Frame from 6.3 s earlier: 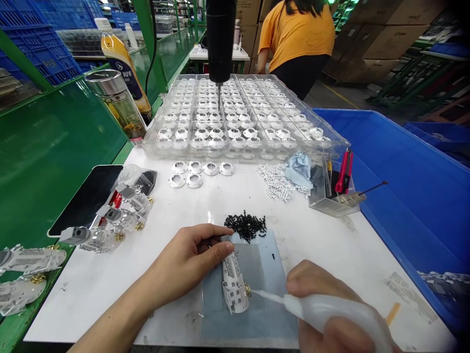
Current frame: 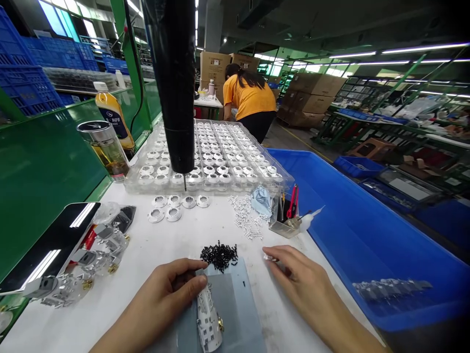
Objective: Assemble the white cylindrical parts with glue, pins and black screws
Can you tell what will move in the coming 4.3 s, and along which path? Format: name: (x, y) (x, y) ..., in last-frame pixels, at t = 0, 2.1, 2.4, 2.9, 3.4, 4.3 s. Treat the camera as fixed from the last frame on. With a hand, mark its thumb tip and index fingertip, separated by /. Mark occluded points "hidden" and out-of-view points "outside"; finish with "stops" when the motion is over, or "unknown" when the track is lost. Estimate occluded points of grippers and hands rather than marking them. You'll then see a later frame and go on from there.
thin metal rod tool: hidden (347, 224) (307, 216) (289, 249) (273, 257) (302, 217)
small bunch of white pins: (269, 257) (258, 267) stops
right hand: (266, 259)/(259, 251) (351, 225)/(345, 220) (304, 213)/(303, 218) (301, 244)/(299, 246) (282, 252)/(282, 260) (310, 222)/(312, 217)

